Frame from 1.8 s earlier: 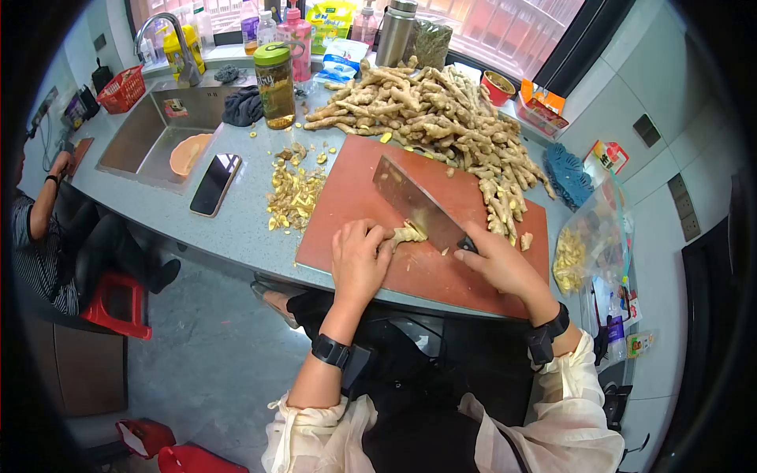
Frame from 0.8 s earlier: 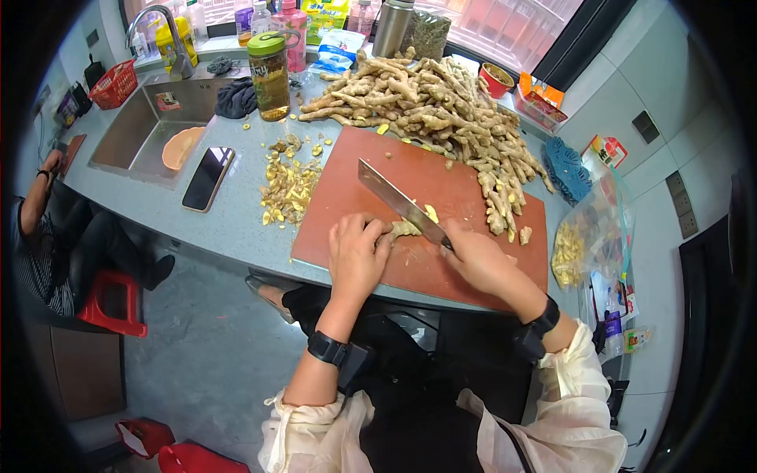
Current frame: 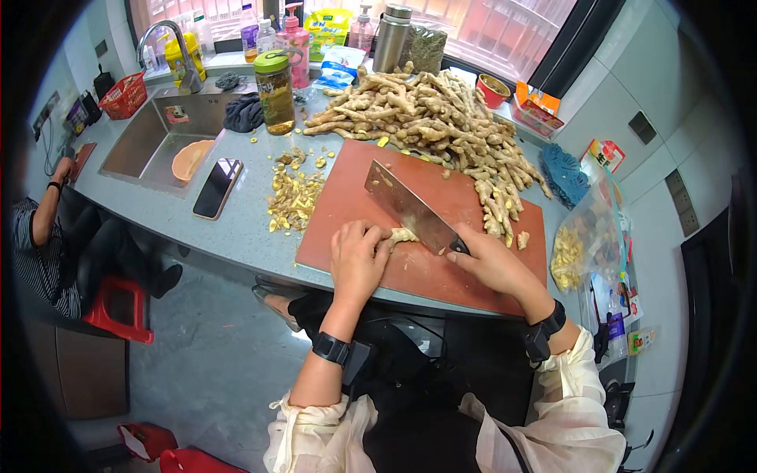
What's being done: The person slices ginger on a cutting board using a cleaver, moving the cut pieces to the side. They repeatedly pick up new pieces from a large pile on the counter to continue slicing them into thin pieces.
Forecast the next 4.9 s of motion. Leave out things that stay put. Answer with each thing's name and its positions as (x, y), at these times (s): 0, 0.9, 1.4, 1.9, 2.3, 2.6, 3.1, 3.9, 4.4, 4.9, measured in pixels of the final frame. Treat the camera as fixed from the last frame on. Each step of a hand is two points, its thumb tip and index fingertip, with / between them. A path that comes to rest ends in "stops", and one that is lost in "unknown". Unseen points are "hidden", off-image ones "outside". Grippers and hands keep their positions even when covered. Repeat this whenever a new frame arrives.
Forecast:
steel cleaver with black handle: (414, 210) (403, 204) (477, 220) (464, 236) stops
left hand: (390, 243)/(385, 238) (390, 243)/(385, 238) (392, 244)/(386, 236) (393, 245)/(385, 235) (390, 244)/(384, 234) (385, 248)/(384, 234) (381, 253)/(385, 236) (380, 246)/(384, 229) (379, 245)/(380, 229) (412, 314)/(413, 297)
right hand: (451, 257)/(453, 240) (436, 247)/(443, 232) (487, 270)/(483, 251) (476, 284)/(467, 270) (476, 286)/(470, 276) (476, 290)/(470, 278) (476, 292)/(469, 280) (477, 286)/(469, 269) (474, 282)/(467, 263) (473, 281)/(468, 265)

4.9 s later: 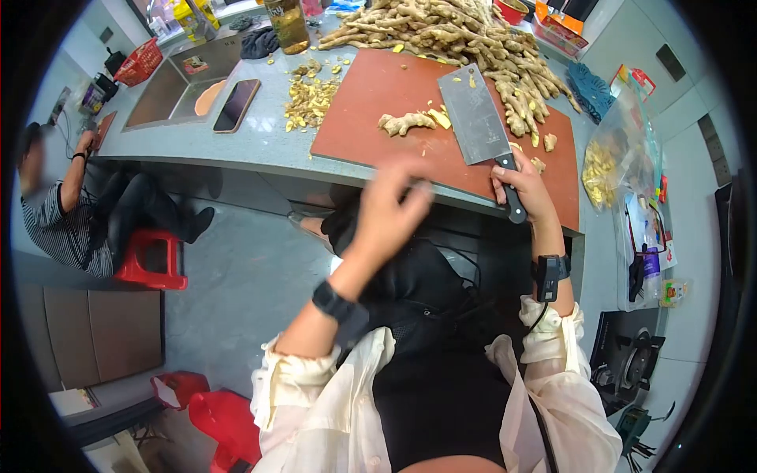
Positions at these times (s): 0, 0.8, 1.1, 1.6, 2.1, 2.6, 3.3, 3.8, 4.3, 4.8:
steel cleaver with black handle: (477, 123) (477, 120) (455, 109) (462, 101) (440, 102) (424, 103) (431, 92) (426, 100) stops
left hand: (426, 192)/(427, 173) (412, 99)/(412, 101) (384, 75)/(386, 75) (393, 102)/(390, 104) (398, 122)/(393, 118) stops
right hand: (496, 169)/(490, 154) (496, 167)/(488, 150) (488, 155)/(480, 142) (496, 145)/(490, 134) (480, 143)/(476, 133) (463, 144)/(467, 128) (469, 132)/(472, 120) (459, 143)/(463, 125) (465, 143)/(469, 125) (468, 143)/(476, 128)

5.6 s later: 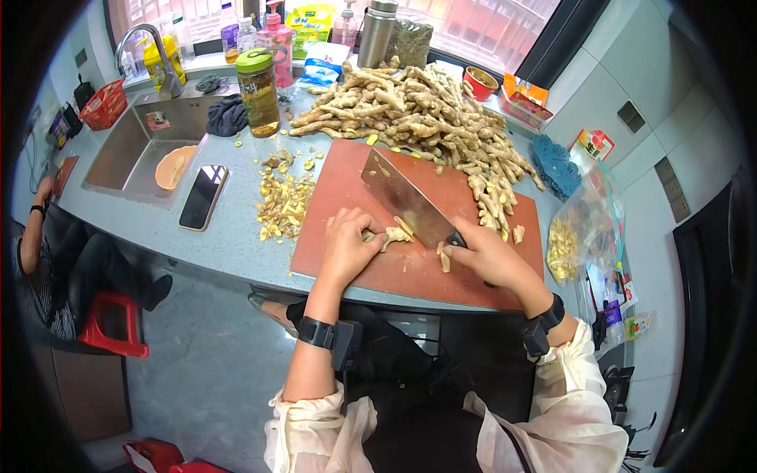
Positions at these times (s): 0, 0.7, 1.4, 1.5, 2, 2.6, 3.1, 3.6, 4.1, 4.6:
steel cleaver with black handle: (410, 203) (397, 213) (420, 215) (417, 218) (409, 219) (409, 211) (413, 216) (390, 211) (414, 208) (408, 217)
right hand: (445, 250)/(447, 235) (429, 257)/(439, 242) (455, 263)/(459, 245) (453, 265)/(459, 248) (450, 267)/(459, 250) (439, 257)/(441, 239) (446, 262)/(449, 246) (423, 253)/(431, 235) (449, 256)/(450, 242) (446, 264)/(453, 246)

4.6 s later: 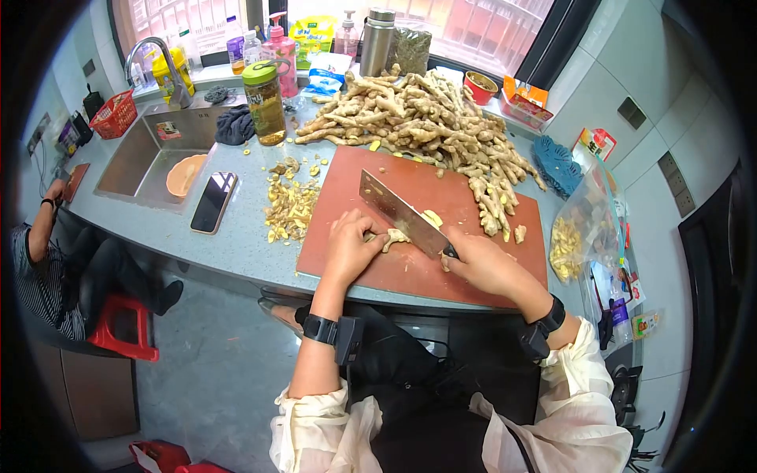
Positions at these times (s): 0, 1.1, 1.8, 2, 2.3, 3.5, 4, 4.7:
steel cleaver with black handle: (408, 218) (408, 216) (406, 209) (406, 216) (400, 221) (403, 213) (444, 232) (445, 219)
right hand: (446, 262)/(452, 245) (443, 261)/(443, 242) (439, 255)/(441, 237) (443, 260)/(447, 244) (441, 262)/(448, 249) (431, 254)/(436, 239) (477, 274)/(468, 257) (475, 261)/(469, 248)

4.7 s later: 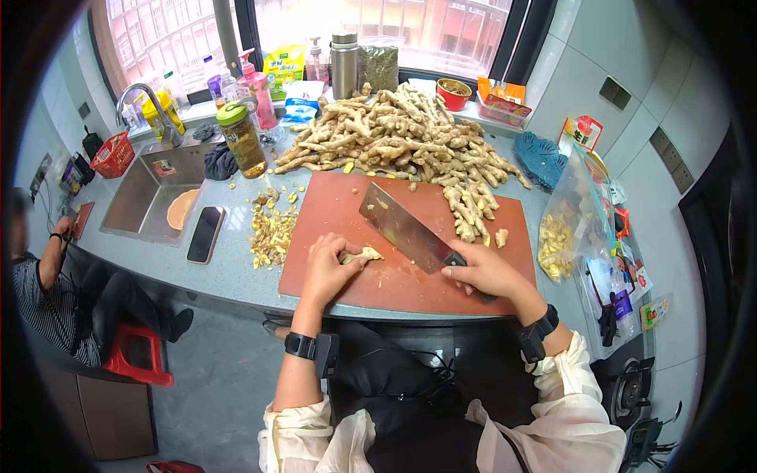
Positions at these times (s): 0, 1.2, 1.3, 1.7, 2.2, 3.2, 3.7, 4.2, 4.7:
steel cleaver with black handle: (410, 233) (372, 234) (366, 231) (379, 236) (369, 222) (401, 241) (407, 247) (402, 237) (395, 243)
knobby piece of ginger: (363, 255) (374, 256) stops
right hand: (443, 272)/(438, 259) (406, 270)/(415, 254) (402, 268)/(412, 253) (414, 274)/(422, 259) (400, 262)/(407, 250) (436, 282)/(433, 266) (440, 286)/(440, 274) (437, 280)/(440, 268) (432, 284)/(437, 266)

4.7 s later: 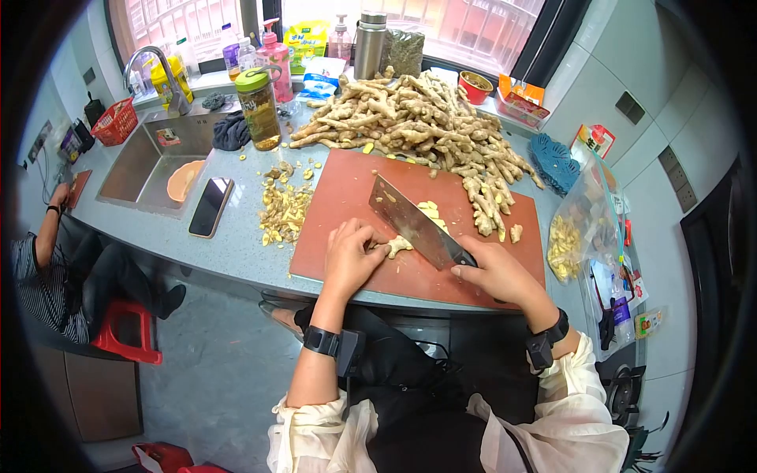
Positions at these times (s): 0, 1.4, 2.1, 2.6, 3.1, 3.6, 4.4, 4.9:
steel cleaver with black handle: (420, 228) (405, 223) (390, 217) (410, 230) (398, 224) (393, 220) (407, 225) (389, 220)
right hand: (455, 273)/(460, 255) (442, 265)/(450, 247) (429, 256)/(435, 240) (450, 270)/(458, 255) (439, 264)/(445, 249) (430, 261)/(436, 243) (445, 266)/(453, 250) (429, 261)/(438, 243)

